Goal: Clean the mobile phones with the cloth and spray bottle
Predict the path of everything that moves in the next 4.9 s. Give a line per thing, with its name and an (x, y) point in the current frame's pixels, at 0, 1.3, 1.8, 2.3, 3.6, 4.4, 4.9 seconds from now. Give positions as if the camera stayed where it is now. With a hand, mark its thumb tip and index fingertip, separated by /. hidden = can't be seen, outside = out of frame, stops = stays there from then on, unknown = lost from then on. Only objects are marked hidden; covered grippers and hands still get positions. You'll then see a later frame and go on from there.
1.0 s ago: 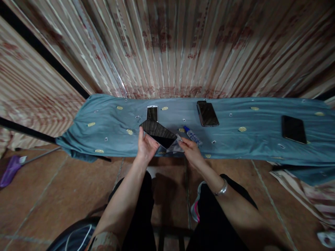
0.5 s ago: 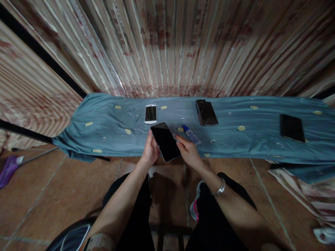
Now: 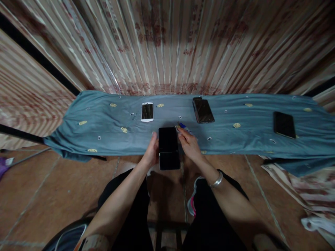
black smartphone: (169, 148) (173, 157) (167, 142) hidden (164, 143) (173, 160) (168, 150)
small grey cleaning cloth: (179, 133) (167, 138) (163, 142) (161, 149) (166, 146) (167, 134) (161, 143)
left hand: (156, 131)/(170, 130) (164, 134)/(173, 135) (154, 129)/(169, 132) unknown
right hand: (178, 134)/(173, 128) (171, 148)/(161, 145) (167, 156)/(159, 157) (169, 161)/(163, 164) (173, 153)/(166, 156) (170, 143)/(163, 137) (165, 152)/(156, 146)

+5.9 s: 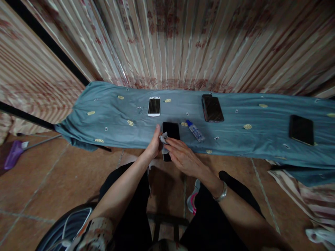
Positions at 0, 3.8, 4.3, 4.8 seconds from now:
black smartphone: (171, 140) (164, 137) (170, 143) (171, 146)
small grey cleaning cloth: (164, 142) (170, 139) (173, 134) (176, 130)
left hand: (158, 123)/(173, 132) (150, 121)/(168, 124) (158, 125)/(174, 126) (163, 127)/(177, 128)
right hand: (171, 153)/(161, 146) (173, 151)/(165, 142) (175, 145)/(168, 136) (177, 142)/(171, 132)

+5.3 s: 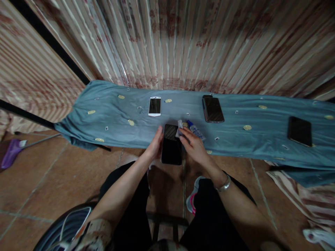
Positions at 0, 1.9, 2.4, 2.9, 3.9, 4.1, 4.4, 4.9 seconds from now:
black smartphone: (172, 144) (198, 121) (219, 112) (216, 110) stops
small grey cleaning cloth: (180, 128) (204, 140) (212, 134) (217, 129) (215, 125) (205, 125) (182, 129) (163, 128)
left hand: (162, 127)/(179, 126) (187, 113)/(194, 114) (211, 126)/(209, 121) (213, 124)/(211, 120) (207, 121)/(204, 117) (201, 122)/(201, 124) (180, 126)/(180, 128) (160, 125)/(161, 126)
right hand: (180, 137)/(176, 129) (211, 130)/(208, 136) unknown

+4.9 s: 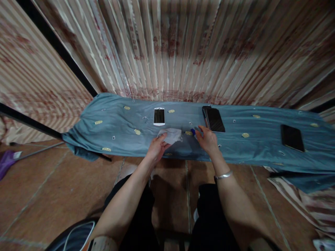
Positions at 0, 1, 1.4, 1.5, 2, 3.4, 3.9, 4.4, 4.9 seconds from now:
small grey cleaning cloth: (171, 136) (173, 137) (176, 138) (175, 135) (174, 134) (178, 137) (180, 138) (179, 142) (179, 144)
clear spray bottle with blue cap: (198, 137) (190, 139) (193, 134) (195, 132) (192, 139) (195, 137) (198, 137) (192, 134) (191, 136)
left hand: (167, 133)/(168, 134) (171, 133)/(173, 134) (173, 133)/(174, 135) (173, 132)/(173, 133) (174, 132)/(173, 132) (173, 130)/(176, 134) (175, 132)/(176, 137) (177, 136)/(175, 138) (180, 142)/(174, 134)
right hand: (195, 131)/(195, 127) (182, 138)/(183, 137) (187, 136)/(187, 131) (189, 133)/(189, 130) (185, 135)/(185, 134) (186, 137)/(186, 133) (190, 135)/(189, 132) (184, 137)/(184, 132) (184, 140)/(184, 136)

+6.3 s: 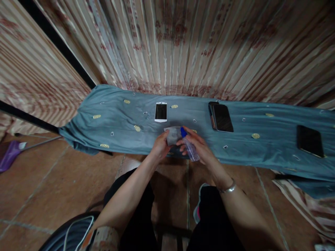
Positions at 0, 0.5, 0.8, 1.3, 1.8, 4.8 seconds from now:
small grey cleaning cloth: (173, 135) (175, 137) (174, 137) (176, 140) (174, 139) (199, 139)
clear spray bottle with blue cap: (189, 144) (183, 145) (186, 143) (188, 144) (197, 137) (200, 129)
white smartphone: (161, 112) (161, 112) (161, 112) (161, 112) (161, 112) (185, 140)
left hand: (169, 129)/(175, 132) (172, 132)/(175, 134) (172, 132)/(176, 133) (173, 133)/(177, 135) (169, 133)/(173, 133) (187, 157)/(177, 132)
right hand: (184, 136)/(181, 128) (180, 146)/(175, 133) (184, 144)/(177, 132) (184, 145)/(178, 134) (193, 139)/(196, 126) (199, 128)/(196, 131)

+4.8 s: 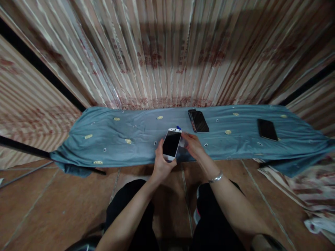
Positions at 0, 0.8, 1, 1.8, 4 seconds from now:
small grey cleaning cloth: (183, 142) (178, 145) (176, 146) (162, 150) (167, 139)
white smartphone: (171, 144) (167, 149) (167, 149) (160, 146) (166, 150)
left hand: (175, 159)/(164, 139) (160, 146)/(175, 148) (159, 146)/(172, 147) (153, 146)/(164, 144) (161, 147)/(168, 147)
right hand: (180, 133)/(179, 136) (173, 135)/(173, 141) (174, 137)/(171, 136) (159, 164)/(155, 149) (165, 149)/(166, 133)

